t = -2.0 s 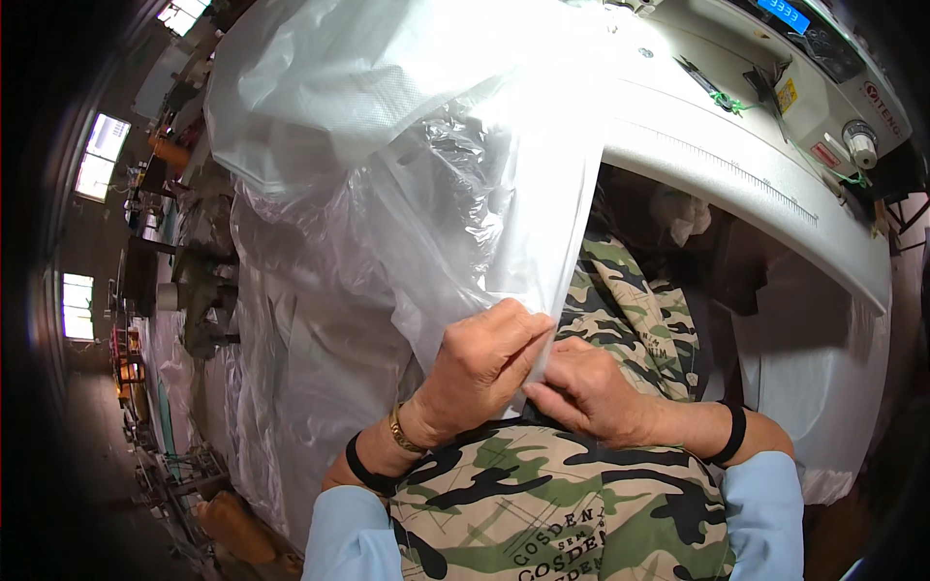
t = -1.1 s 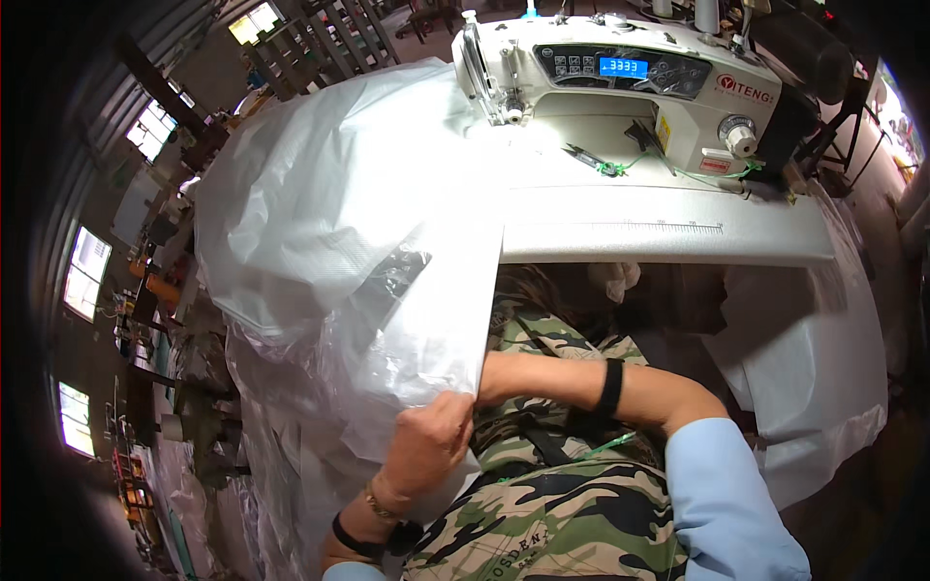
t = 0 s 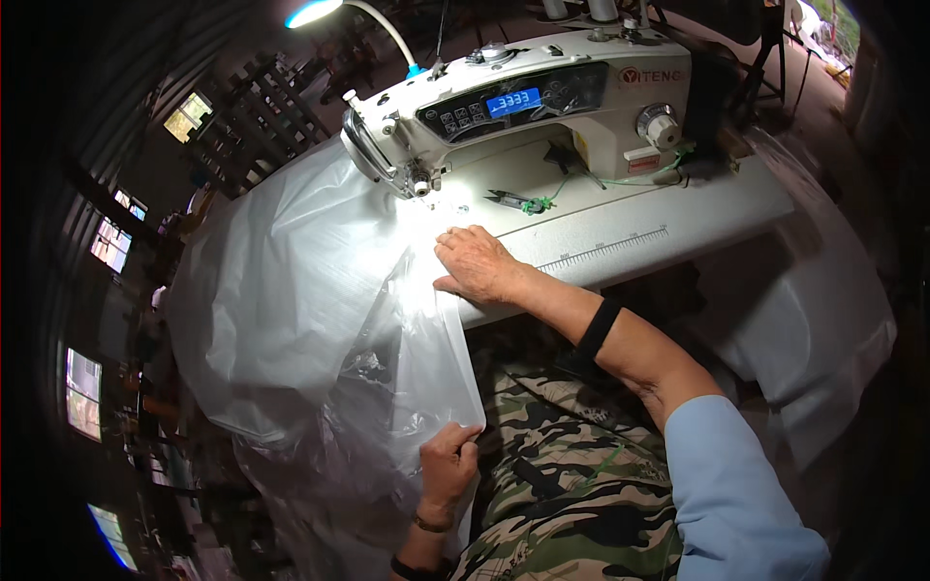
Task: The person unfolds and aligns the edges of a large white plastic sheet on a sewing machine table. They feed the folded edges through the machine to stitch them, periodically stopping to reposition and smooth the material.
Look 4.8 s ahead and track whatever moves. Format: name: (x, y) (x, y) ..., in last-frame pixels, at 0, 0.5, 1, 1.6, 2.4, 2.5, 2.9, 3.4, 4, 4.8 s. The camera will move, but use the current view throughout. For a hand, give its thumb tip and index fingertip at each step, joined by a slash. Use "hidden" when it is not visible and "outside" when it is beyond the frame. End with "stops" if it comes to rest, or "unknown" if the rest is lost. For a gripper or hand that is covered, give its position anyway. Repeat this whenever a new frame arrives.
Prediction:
large white plastic sheet with clear liner: (341, 327) (330, 301) (336, 305) (334, 354) (322, 382) (321, 385) (320, 394) (338, 390) (339, 410) (355, 420)
left hand: (469, 440)/(478, 430) (439, 346)/(450, 347) (448, 326)/(432, 311) (435, 432)/(412, 418) (339, 464)/(342, 452) (337, 468)/(338, 455) (447, 514)/(409, 471) (443, 493)/(441, 478) (491, 513)/(478, 508) (522, 567)/(494, 561)
right hand: (439, 286)/(442, 250) (439, 292)/(441, 242) (440, 270)/(436, 241) (497, 393)/(505, 365) (431, 393)/(427, 377) (424, 396)/(414, 383) (433, 485)/(436, 503) (504, 396)/(508, 374) (482, 496)/(471, 500) (475, 505)/(505, 520)

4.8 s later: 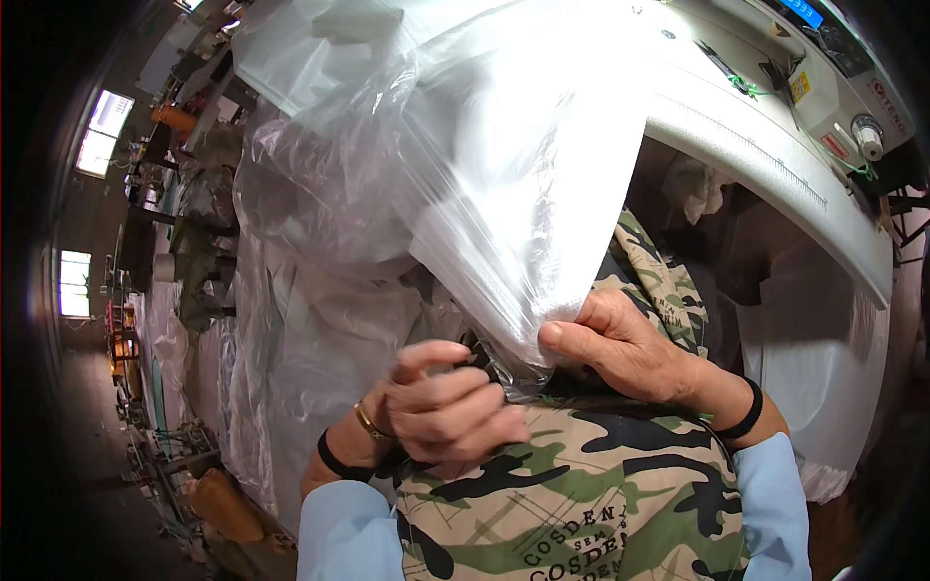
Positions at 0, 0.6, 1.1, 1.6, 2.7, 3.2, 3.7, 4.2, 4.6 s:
large white plastic sheet with clear liner: (443, 131) (422, 139) (429, 136) (425, 129) (435, 137) (426, 141) (438, 83) (460, 47) (466, 20)
left hand: (525, 438)/(510, 416) (383, 223)/(373, 200) (458, 375)/(440, 341) (536, 312)/(557, 308) (524, 330)/(533, 315) (511, 379)/(531, 366) (511, 345)/(522, 342) (517, 326)/(522, 335) (531, 264)/(535, 266)
right hand: (538, 326)/(548, 366) (551, 336)/(513, 350) (515, 341)/(500, 360) (524, 355)/(540, 361) (540, 296)/(525, 307) (526, 295)/(511, 308) (537, 261)/(560, 292) (610, 81)/(625, 63) (591, 91)/(620, 51)

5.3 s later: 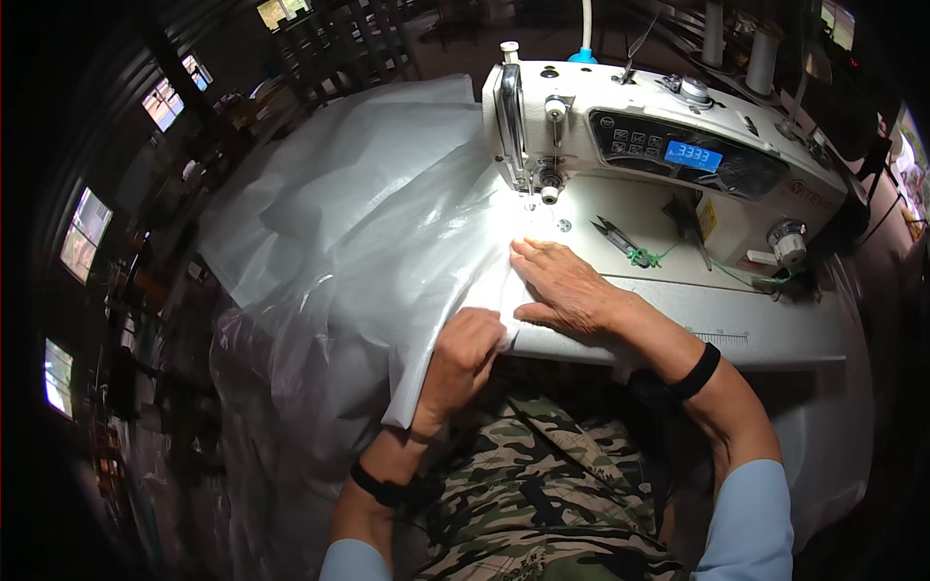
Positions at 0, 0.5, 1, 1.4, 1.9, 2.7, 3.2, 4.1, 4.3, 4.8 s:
large white plastic sheet with clear liner: (371, 247) (365, 245) (364, 233) (362, 231) (363, 228) (359, 239) (355, 233) (355, 235) (359, 238) (365, 240)
left hand: (497, 341)/(499, 336) (522, 255)/(512, 255) (508, 251)/(506, 250) (510, 235)/(507, 242) (510, 257)/(506, 248) (518, 252)/(504, 252) (512, 263)/(512, 261) (510, 245)/(510, 244) (510, 241)/(510, 240) (513, 238)/(511, 241)
right hand: (516, 315)/(517, 257) (534, 266)/(519, 247) (521, 254)/(524, 247) (522, 257)/(522, 250) (527, 253)/(525, 248) (532, 253)/(537, 250) (539, 259)/(539, 253) (544, 256)/(542, 241) (545, 253)/(546, 242) (548, 244)/(553, 237)

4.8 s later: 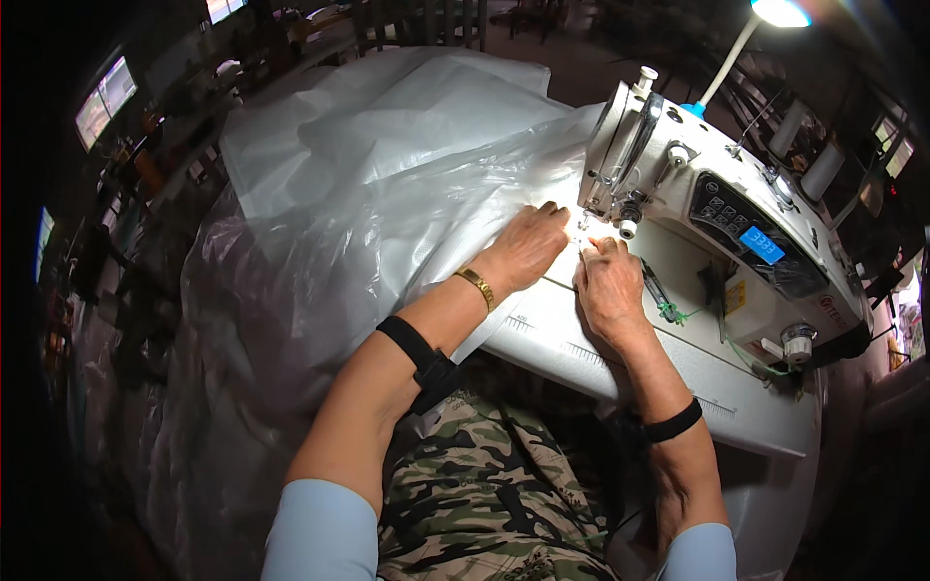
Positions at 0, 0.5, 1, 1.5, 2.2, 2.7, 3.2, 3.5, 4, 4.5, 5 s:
large white plastic sheet with clear liner: (400, 196) (409, 180) (412, 185) (386, 252) (326, 265) (350, 237) (371, 232) (374, 223) (371, 259) (344, 274) (323, 291)
left hand: (552, 248)/(548, 249) (519, 169)/(517, 159) (390, 170)/(361, 158) (275, 244)/(270, 238) (180, 263)/(184, 253) (457, 288)/(484, 268) (527, 188)/(542, 179) (543, 182)/(547, 176) (495, 220)/(502, 200) (386, 383)/(368, 361) (372, 351)/(362, 351)
right hand: (584, 266)/(589, 260) (586, 271)/(591, 265) (586, 270)/(591, 257) (571, 278)/(578, 267) (573, 299)/(577, 277) (563, 312)/(576, 286) (570, 325)/(572, 276) (507, 361)/(496, 320) (491, 428)/(482, 407) (485, 437)/(480, 413) (507, 433)/(513, 426)

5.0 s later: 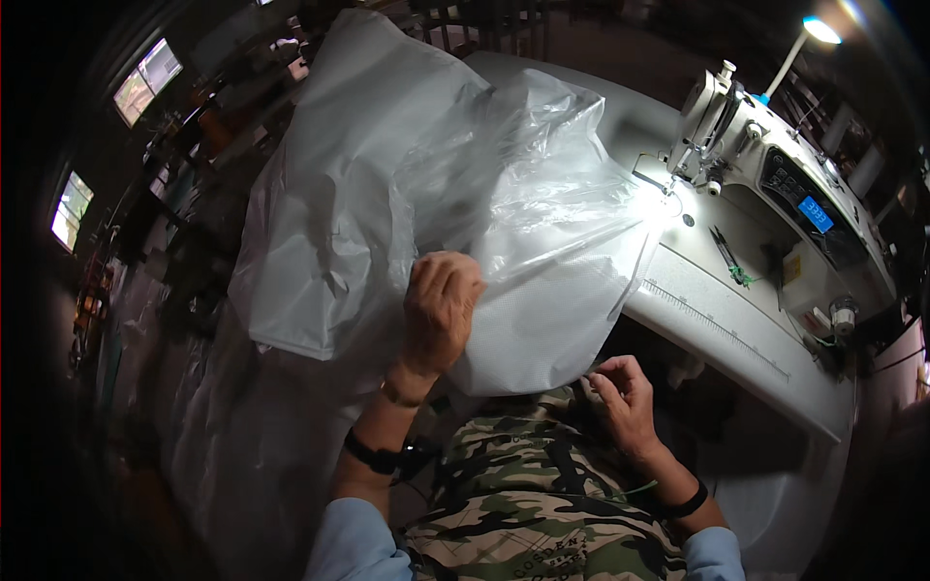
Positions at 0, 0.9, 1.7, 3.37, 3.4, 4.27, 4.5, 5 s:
large white plastic sheet with clear liner: (436, 225) (466, 245) (446, 245) (497, 190) (496, 193) (498, 204) (461, 212) (471, 229)
left hand: (485, 281)/(475, 280) (555, 397)/(548, 394) (546, 408)/(551, 387) (628, 258)/(628, 252) (630, 251)/(631, 245) (634, 225)/(633, 221) (638, 244)/(637, 228) (509, 338)/(508, 315)
right hand: (593, 378)/(598, 372) (564, 411)/(550, 403) (592, 377)/(601, 374) (644, 256)/(645, 233) (648, 255)/(646, 233) (866, 320)/(850, 308) (727, 284)/(709, 284) (537, 356)/(528, 354)

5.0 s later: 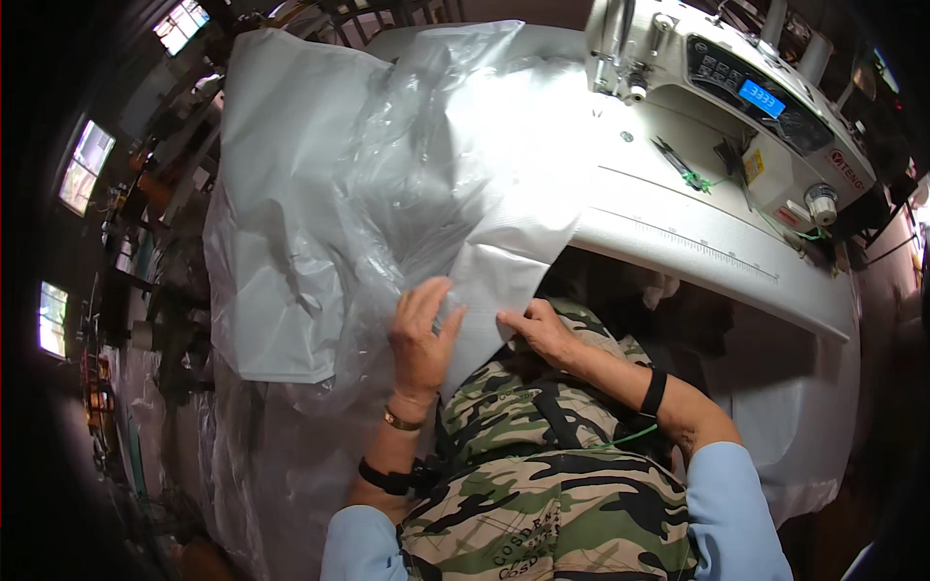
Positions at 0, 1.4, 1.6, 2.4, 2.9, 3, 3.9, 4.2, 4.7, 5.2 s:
large white plastic sheet with clear liner: (392, 211) (391, 228) (396, 242) (396, 256) (400, 261) (403, 267) (399, 271) (400, 269) (400, 257) (405, 273)
left hand: (458, 307)/(449, 284) (414, 344)/(410, 315) (405, 350)/(407, 327) (385, 403)/(385, 395) (513, 407)/(511, 343) (508, 401)/(511, 349) (459, 371)/(467, 376) (436, 364)/(445, 368) (521, 403)/(523, 397) (524, 406)/(527, 399)
right hand: (497, 317)/(490, 317) (443, 271)/(442, 274) (460, 486)/(450, 480) (522, 393)/(512, 402) (489, 469)/(483, 446) (490, 476)/(477, 452) (504, 389)/(502, 401) (505, 388)/(500, 378) (541, 371)/(529, 368) (517, 464)/(537, 456)

